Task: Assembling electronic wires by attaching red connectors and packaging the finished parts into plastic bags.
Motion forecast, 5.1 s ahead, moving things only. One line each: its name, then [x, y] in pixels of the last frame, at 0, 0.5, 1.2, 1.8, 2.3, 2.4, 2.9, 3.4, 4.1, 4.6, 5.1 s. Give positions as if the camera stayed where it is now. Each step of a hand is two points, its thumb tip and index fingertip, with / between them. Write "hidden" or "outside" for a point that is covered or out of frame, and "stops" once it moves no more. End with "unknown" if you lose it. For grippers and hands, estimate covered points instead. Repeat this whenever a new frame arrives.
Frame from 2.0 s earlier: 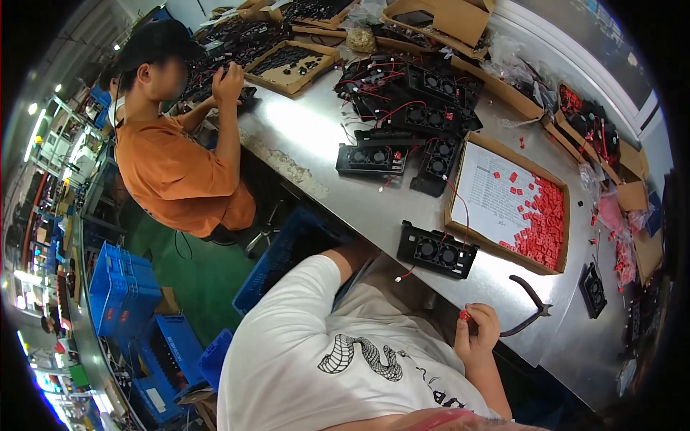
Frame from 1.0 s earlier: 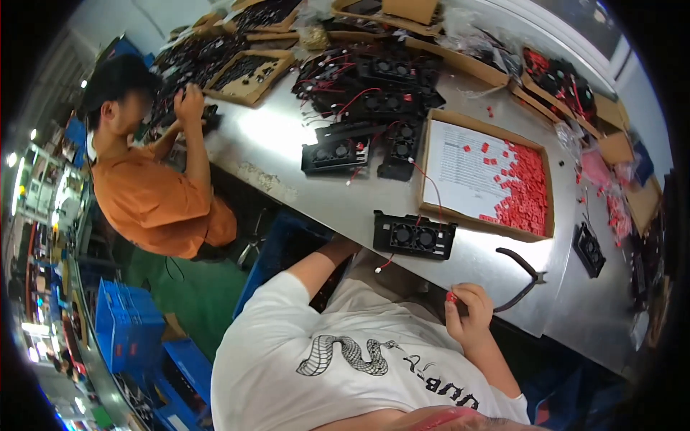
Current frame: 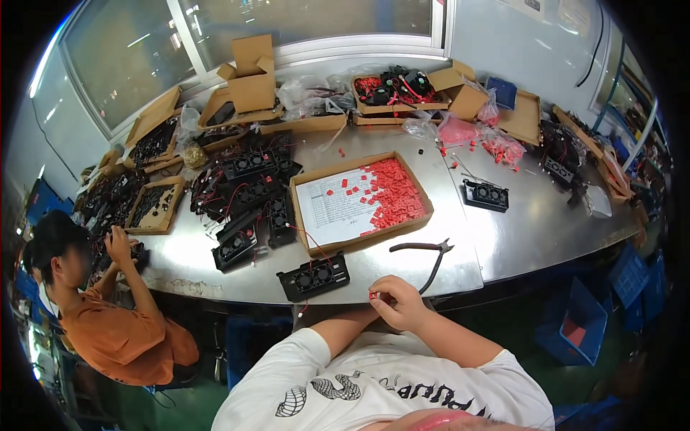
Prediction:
black dual-fan assembly: [314, 277] [314, 277] [314, 277] [314, 277] [316, 275] [316, 279] [324, 289] [332, 288] [337, 281] stops
small red connector with metal pins: [374, 295] [359, 291] [364, 287] [386, 284] [382, 282] [379, 282] [356, 296] [355, 281] [359, 272] stops
left hand: [419, 284]/[419, 269] [401, 321]/[413, 313] [409, 328]/[422, 322] [362, 342]/[356, 341] [334, 298]/[321, 261] [335, 297]/[316, 263] [346, 314]/[325, 270] [351, 308]/[334, 269] [359, 300]/[341, 264] [360, 302]/[346, 266] [357, 302]/[347, 265]
right hand: [374, 300]/[373, 291] [362, 297]/[361, 291] [362, 295]/[363, 287] [386, 290]/[383, 282] [380, 289]/[379, 275] [378, 289]/[377, 276] [362, 297]/[354, 287] [368, 289]/[363, 266] [376, 273]/[371, 256] [373, 279]/[370, 269] [369, 277]/[367, 270]

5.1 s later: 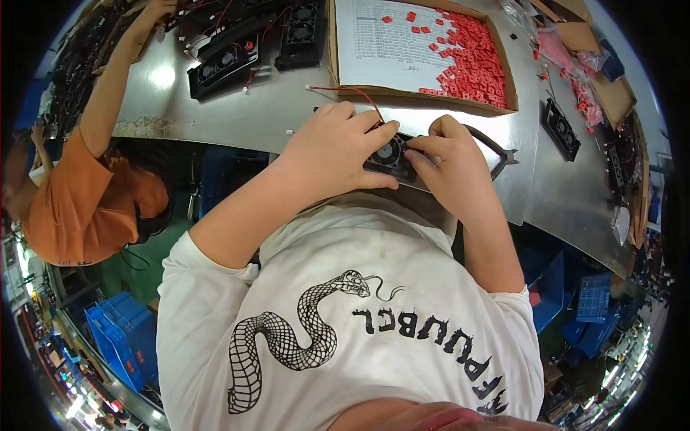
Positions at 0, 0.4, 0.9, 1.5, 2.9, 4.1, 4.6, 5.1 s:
black dual-fan assembly: [379, 150] [381, 155] [376, 152] [384, 156] [401, 163] stops
small red square clip: hidden hidden hidden [415, 144] [428, 159] stops
dark-handled cutting pliers: [498, 156] [498, 156] [498, 156] [498, 156] [501, 187] [524, 170] [491, 164] [490, 159]
left hand: [389, 184]/[391, 127] [386, 186]/[390, 131] [395, 185]/[385, 130] [399, 183]/[388, 131] [410, 193]/[408, 140] [411, 194]/[414, 146] stops
right hand: [416, 156]/[415, 144] [418, 149]/[422, 146] [450, 71]/[449, 64] [427, 148]/[423, 141] [499, 222]/[493, 172] [587, 195]/[508, 173] [553, 178]/[475, 159] [545, 159]/[475, 147]

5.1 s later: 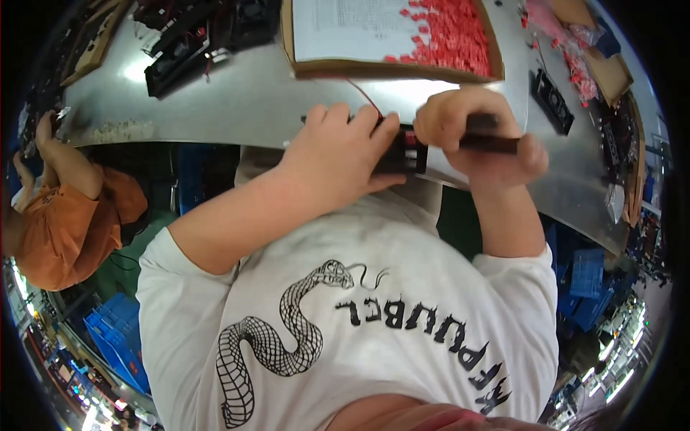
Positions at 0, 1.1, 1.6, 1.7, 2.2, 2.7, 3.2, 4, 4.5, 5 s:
black dual-fan assembly: [377, 145] [385, 157] [388, 157] [394, 147] [397, 154] [398, 154] [394, 152] [399, 147] [403, 157] [396, 151]
small red square clip: [410, 137] [416, 150] [423, 142] [425, 141] [427, 147] [430, 146] [425, 144] [429, 144] stops
dark-handled cutting pliers: [478, 135] [480, 148] [483, 154] [534, 165] [499, 149] [489, 152] [491, 159] [473, 150] [491, 166] [484, 147]
left hand: [386, 178]/[393, 124] [392, 186]/[394, 134] [395, 181]/[400, 130] [398, 180]/[401, 128] [402, 180]/[405, 127] [402, 183]/[405, 129] [399, 180]/[400, 128] [401, 178]/[410, 126] [401, 184]/[415, 137] [398, 183]/[410, 131]
right hand: [547, 140]/[460, 122] [538, 158]/[457, 139] [566, 186]/[472, 152] [598, 190]/[508, 149] [594, 172]/[500, 122] [592, 208]/[540, 114] [579, 198]/[503, 147] [575, 236]/[497, 102] [577, 163]/[466, 159] [587, 199]/[540, 98]

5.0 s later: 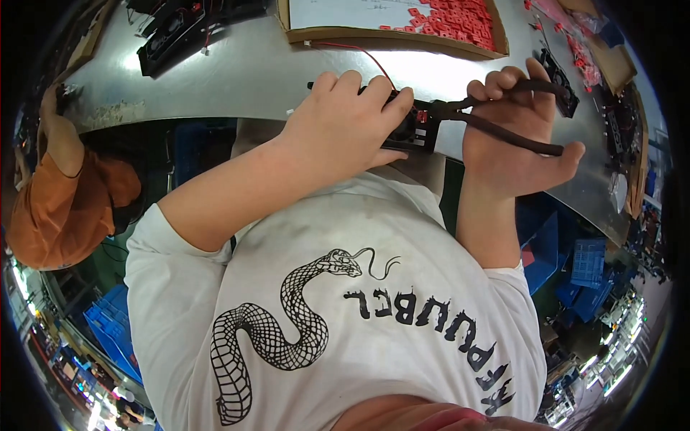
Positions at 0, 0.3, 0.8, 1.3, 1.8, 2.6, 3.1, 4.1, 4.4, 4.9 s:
dark-handled cutting pliers: [479, 113] [480, 117] [486, 129] [474, 146] [500, 130] [500, 115] [495, 109] [499, 117] stops
black dual-fan assembly: [558, 83] [558, 83] [558, 83] [558, 83] [558, 83] [558, 83] [558, 83] [558, 83] [558, 83] [544, 85]
left hand: [391, 153]/[402, 98] [392, 152]/[401, 100] [392, 154]/[402, 100] [395, 155]/[401, 100] [391, 154]/[400, 100] outside outside [565, 362]/[567, 359] [390, 126]/[393, 110] [359, 133]/[368, 115]
right hand: [588, 166]/[533, 62] [582, 168]/[534, 74] [576, 192]/[534, 114] [561, 238]/[538, 123] [581, 184]/[550, 111] [449, 114]/[460, 94] [444, 115]/[451, 100] [446, 133]/[458, 126] [538, 123]/[559, 113] [543, 90]/[547, 73]

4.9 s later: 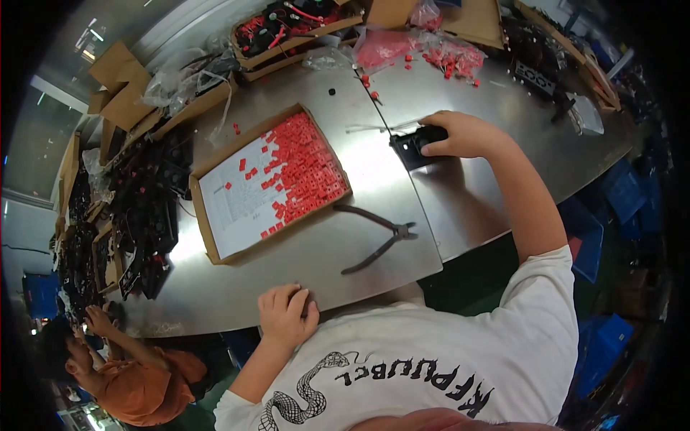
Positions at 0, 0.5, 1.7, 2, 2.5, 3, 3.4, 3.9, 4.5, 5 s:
small open cardboard box: [390, 11] [378, 0] outside [394, 35] [401, 50] stops
clear plastic bag of red connectors: hidden hidden outside outside outside outside outside outside [262, 304] [275, 309]
pink plastic bag of red parts: [383, 47] [383, 47] [383, 47] outside [451, 13] [465, 29] outside hidden hidden hidden
left hand: [309, 304]/[305, 293] [314, 309]/[308, 294] [324, 309]/[311, 294] [321, 304]/[310, 290] [320, 297]/[310, 284] [321, 297]/[309, 283] [322, 306]/[311, 291] [321, 299]/[310, 285] [241, 281]/[226, 257] [265, 283]/[254, 281]
right hand: [429, 148]/[427, 121] outside outside outside unknown

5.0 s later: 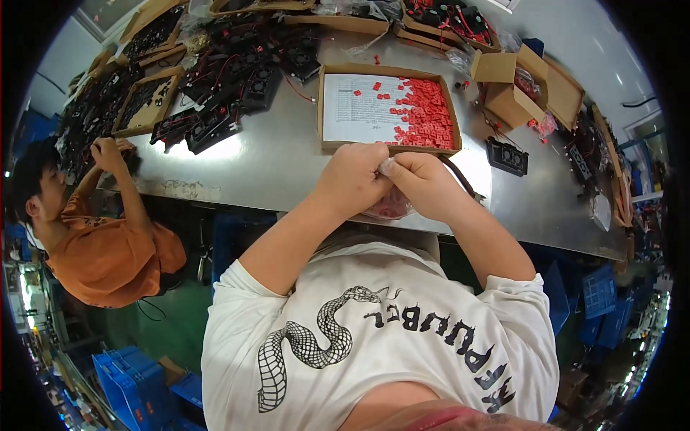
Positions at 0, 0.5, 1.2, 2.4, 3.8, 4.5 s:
clear plastic bag of red connectors: [386, 199] [380, 195] [384, 175] [377, 146] [365, 129] [359, 98]
left hand: [393, 172]/[378, 167] [380, 149]/[375, 141] [370, 134]/[365, 126] [350, 126]/[354, 123] [360, 155]/[341, 103] [345, 79]/[350, 84]
right hand: [384, 163]/[386, 183] [377, 166]/[385, 178] [387, 145]/[404, 140] [410, 123]/[415, 119] [393, 73]/[383, 82] [374, 85]/[379, 71]

